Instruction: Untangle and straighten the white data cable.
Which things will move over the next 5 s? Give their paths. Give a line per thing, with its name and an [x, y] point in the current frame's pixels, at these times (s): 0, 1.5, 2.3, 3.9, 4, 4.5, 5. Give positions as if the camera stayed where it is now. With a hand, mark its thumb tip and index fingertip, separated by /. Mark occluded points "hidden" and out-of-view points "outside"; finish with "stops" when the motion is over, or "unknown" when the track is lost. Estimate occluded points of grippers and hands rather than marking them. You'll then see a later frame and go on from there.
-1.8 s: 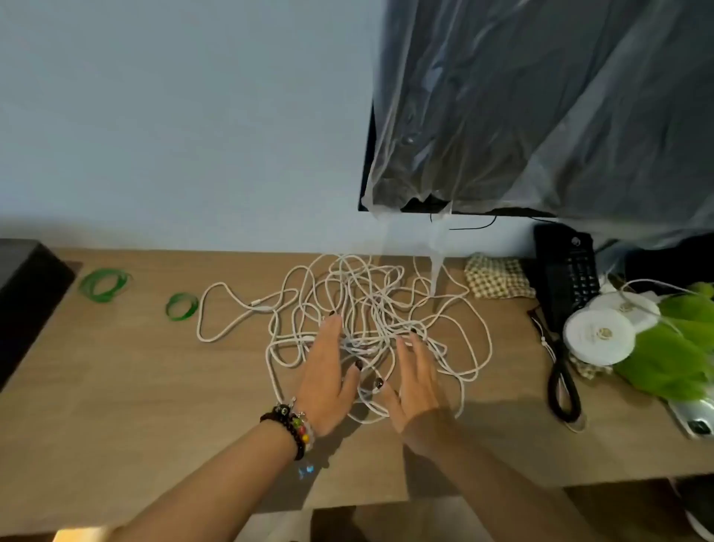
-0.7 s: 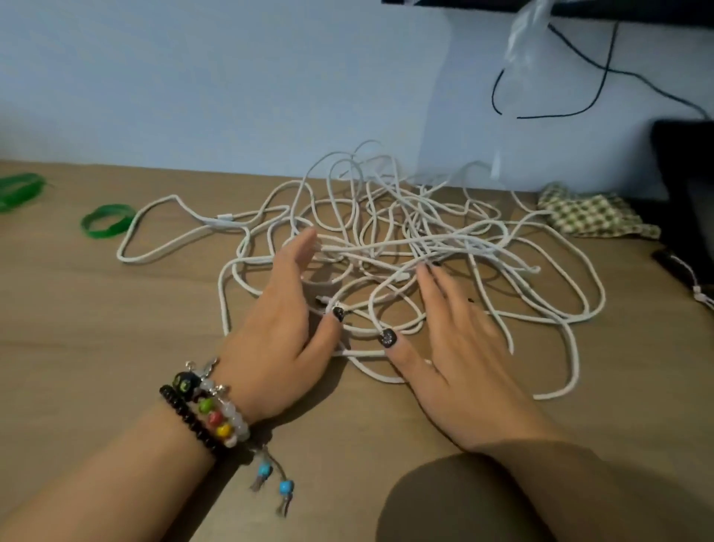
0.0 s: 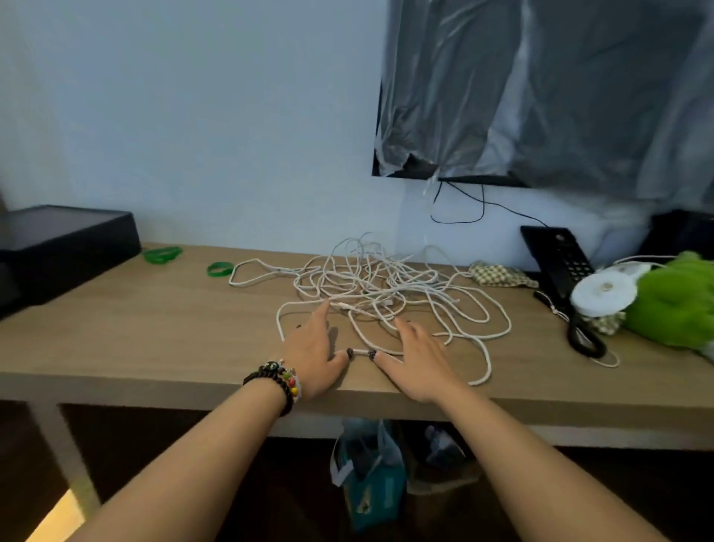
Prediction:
tangled white data cable: [374, 288] [382, 284] [370, 283] [360, 286] [362, 283] [368, 287] [391, 288]
left hand: [351, 348]/[328, 293] [323, 290]/[324, 293] [310, 288]/[303, 267] [259, 277]/[265, 285] [282, 260]/[296, 283] [310, 304]/[311, 297] [331, 284]/[342, 304]
right hand: [373, 349]/[396, 315] [448, 296]/[437, 296] [356, 315]/[357, 294] [434, 265]/[445, 283] [413, 269]/[426, 285] [406, 325]/[416, 308] [504, 306]/[494, 308]

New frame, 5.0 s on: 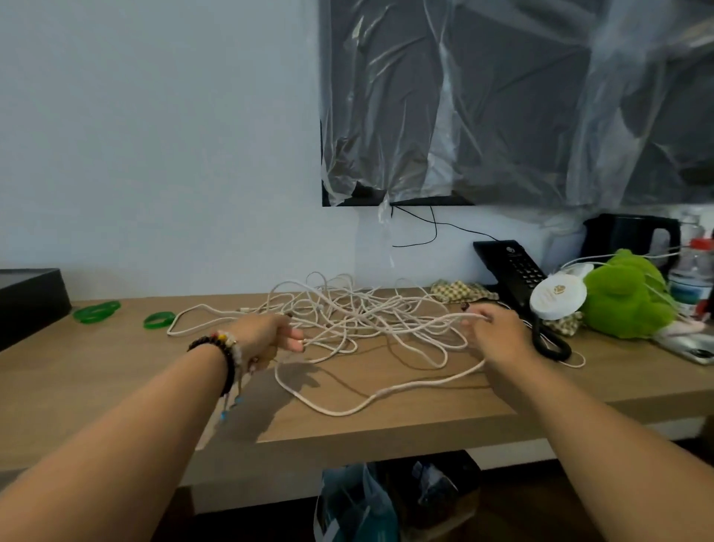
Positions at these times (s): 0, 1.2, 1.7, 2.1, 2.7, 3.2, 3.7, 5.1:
tangled white data cable: [355, 317] [363, 312] [351, 312] [341, 316] [353, 310] [340, 298] [355, 282] [335, 322]
left hand: [287, 320]/[301, 340] [422, 310]/[420, 324] [264, 260]/[278, 268] [287, 273]/[296, 292] [293, 252]/[294, 288] [275, 249]/[275, 264] [361, 287]/[341, 267] [329, 243]/[329, 275]
right hand: [467, 319]/[458, 324] [460, 318]/[441, 277] [472, 306]/[472, 265] [411, 293]/[425, 267] [426, 275]/[430, 278] [390, 225]/[387, 234] [366, 133]/[358, 152] [361, 261]/[383, 245]

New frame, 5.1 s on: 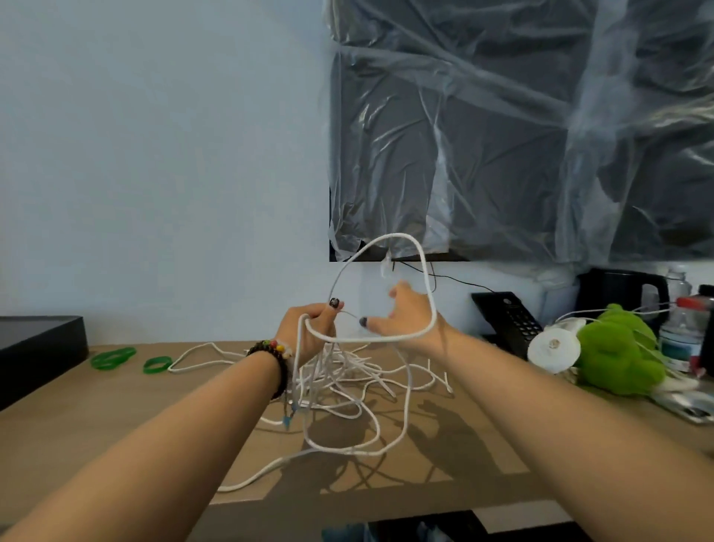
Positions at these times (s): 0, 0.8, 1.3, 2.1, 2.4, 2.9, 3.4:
tangled white data cable: [340, 378] [319, 365] [292, 379] [326, 372] [331, 359] [338, 377] [329, 387]
left hand: [336, 303]/[336, 333] [255, 277]/[278, 289] [282, 278]/[302, 283] [302, 356]/[313, 345] [272, 347]/[287, 338] [302, 363]/[306, 336] [292, 370]/[294, 354]
right hand: [366, 320]/[385, 305] [448, 338]/[442, 345] [313, 363]/[306, 349] [341, 321]/[330, 312] [363, 280]/[345, 268] [360, 314]/[351, 307] [338, 353]/[329, 357]

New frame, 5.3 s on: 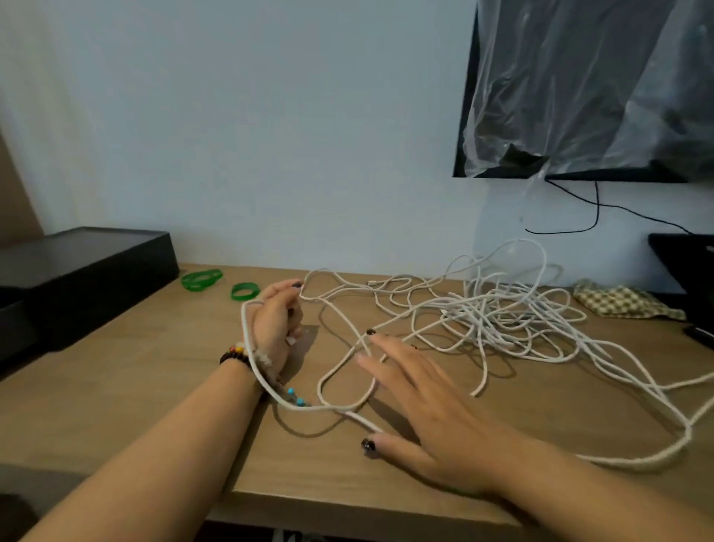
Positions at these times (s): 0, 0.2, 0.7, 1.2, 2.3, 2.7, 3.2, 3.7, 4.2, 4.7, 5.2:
tangled white data cable: [469, 318] [465, 315] [469, 307] [457, 322] [498, 298] [497, 294] [496, 299] [492, 303] [494, 300] [481, 296] [470, 303]
left hand: [296, 293]/[302, 286] [272, 292]/[278, 282] unknown
right hand: [366, 432]/[357, 348] [382, 335]/[381, 288] [310, 329]/[322, 344] [420, 252]/[413, 261] [450, 301]/[435, 325] [448, 301]/[432, 313] [438, 310]/[430, 329] [432, 326]/[424, 342] [431, 321]/[420, 325] [444, 314]/[440, 313] [459, 307]/[463, 310]

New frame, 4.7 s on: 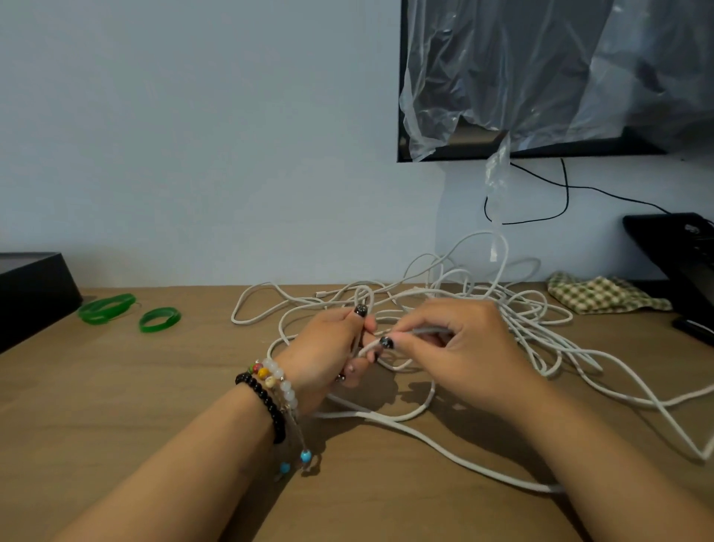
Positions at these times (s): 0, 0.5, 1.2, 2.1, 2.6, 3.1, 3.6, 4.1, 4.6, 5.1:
tangled white data cable: [435, 307] [421, 318] [413, 326] [426, 304] [423, 328] [416, 317] [420, 327] [434, 303] [447, 305] [440, 320]
left hand: [360, 319]/[375, 329] [384, 334]/[391, 350] [365, 296]/[367, 323] [409, 343]/[425, 379] [388, 304]/[417, 355] [399, 310]/[405, 355] [319, 268]/[324, 302] [363, 281]/[376, 304] [371, 292]/[380, 315] [280, 259]/[308, 294]
right hand: [387, 336]/[383, 336] [407, 326]/[414, 327] [426, 296]/[408, 315] [403, 313]/[389, 326] [406, 310]/[401, 331] [406, 307]/[401, 320] [424, 287]/[409, 290] [402, 319]/[393, 330] [388, 334]/[380, 350] [370, 359]/[363, 389]

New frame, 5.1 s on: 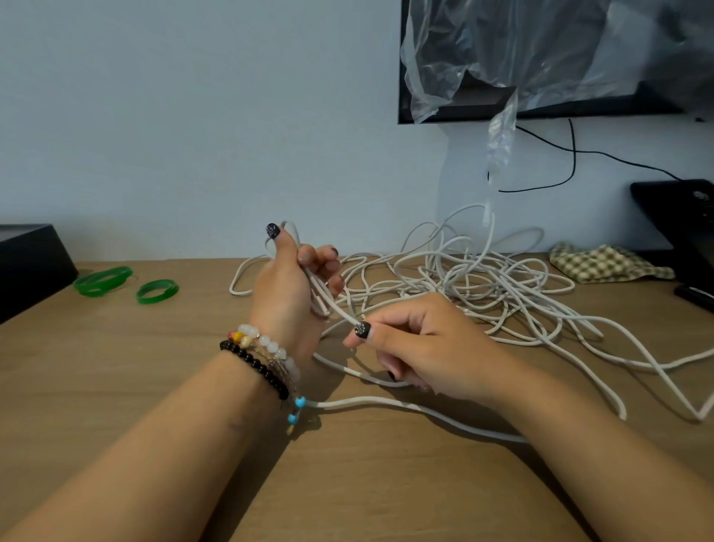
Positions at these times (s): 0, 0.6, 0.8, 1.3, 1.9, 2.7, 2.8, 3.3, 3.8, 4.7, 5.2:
tangled white data cable: [441, 285] [444, 282] [438, 278] [450, 273] [421, 289] [419, 303] [420, 303] [424, 304] [434, 272] [457, 298] [440, 286]
left hand: [276, 226]/[306, 261] [289, 218]/[283, 252] [313, 232]/[322, 258] [361, 274]/[383, 300] [349, 242]/[374, 296] [389, 255]/[414, 313] [392, 256]/[394, 311] [344, 226]/[349, 264] [390, 260]/[408, 277] [301, 220]/[323, 255] [298, 217]/[302, 248]
right hand: [370, 324]/[363, 354] [382, 318]/[370, 339] [390, 301]/[383, 313] [382, 302]/[372, 315] [394, 285]/[392, 287] [410, 265]/[408, 267] [410, 265]/[407, 266] [428, 255]/[416, 267] [398, 285]/[401, 315] [351, 331]/[358, 360] [389, 315]/[385, 326]

